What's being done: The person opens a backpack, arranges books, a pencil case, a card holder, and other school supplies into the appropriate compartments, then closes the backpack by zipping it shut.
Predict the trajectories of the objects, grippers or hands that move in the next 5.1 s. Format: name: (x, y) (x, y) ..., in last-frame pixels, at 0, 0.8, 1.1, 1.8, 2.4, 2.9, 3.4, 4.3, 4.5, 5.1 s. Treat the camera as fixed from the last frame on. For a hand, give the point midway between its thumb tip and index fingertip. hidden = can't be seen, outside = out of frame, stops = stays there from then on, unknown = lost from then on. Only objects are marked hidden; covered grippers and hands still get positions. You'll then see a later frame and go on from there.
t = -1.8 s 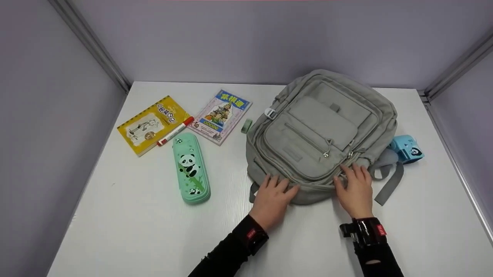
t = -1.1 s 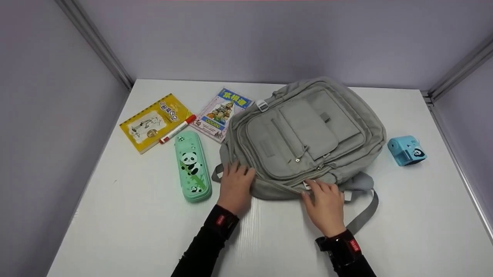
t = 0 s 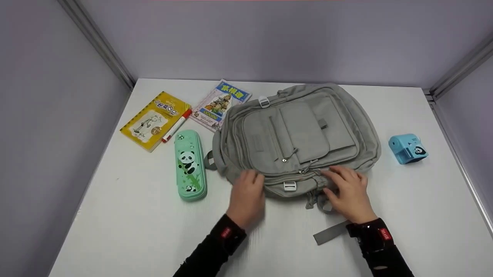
left hand: (259, 186) (314, 205) (309, 205) (270, 207) (254, 200) (255, 198) (250, 197) (237, 191) (241, 192) (243, 192)
right hand: (323, 181) (322, 182) (322, 182) (334, 177) (341, 173) (271, 189) (272, 199) (327, 199) (337, 194) (274, 190)

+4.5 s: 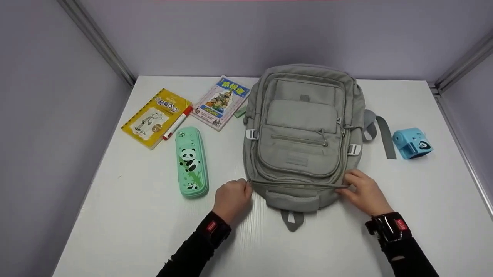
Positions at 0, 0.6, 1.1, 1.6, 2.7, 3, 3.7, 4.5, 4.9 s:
left hand: (243, 189) (245, 189) (244, 187) (237, 158) (237, 140) (235, 141) (230, 153) (168, 135) (135, 128)
right hand: (340, 190) (276, 187) (267, 191) (276, 198) (302, 196) (342, 191) (352, 181) (350, 158) (351, 152)

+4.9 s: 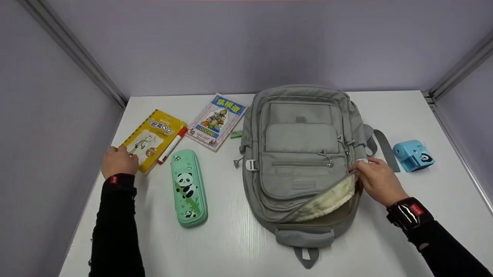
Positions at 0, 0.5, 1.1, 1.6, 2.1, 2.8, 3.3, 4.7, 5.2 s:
yellow book: (152, 140) (151, 141) (152, 142) (147, 143) (143, 148) (158, 153) (240, 212) (294, 150) (291, 152)
left hand: (128, 154) (127, 150) (129, 156) (129, 161) (123, 163) (133, 174) (204, 211) (283, 155) (257, 176)
right hand: (353, 170) (356, 170) (355, 172) (356, 166) (366, 129) (366, 114) (367, 110) (364, 112) (364, 115)

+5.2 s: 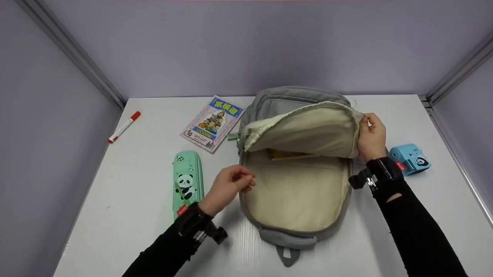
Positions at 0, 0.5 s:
left hand: (252, 178) (196, 158)

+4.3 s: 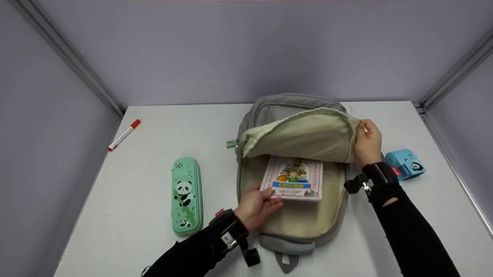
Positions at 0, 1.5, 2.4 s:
pink illustrated book: (293, 177) (286, 162) hidden
left hand: (269, 187) (255, 200) (239, 222)
right hand: (356, 124) (354, 128) (341, 187)

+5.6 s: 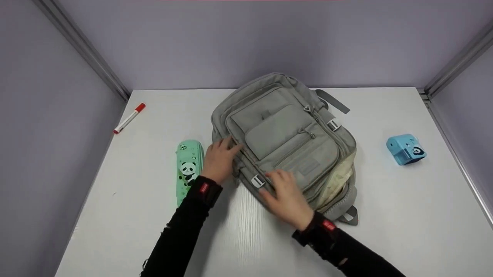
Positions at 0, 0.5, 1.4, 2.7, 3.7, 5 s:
left hand: (236, 152) (234, 151) (237, 161) (237, 163) (308, 206) (305, 218)
right hand: (262, 182) (239, 180) (258, 203) (331, 203) (350, 198) (374, 186)

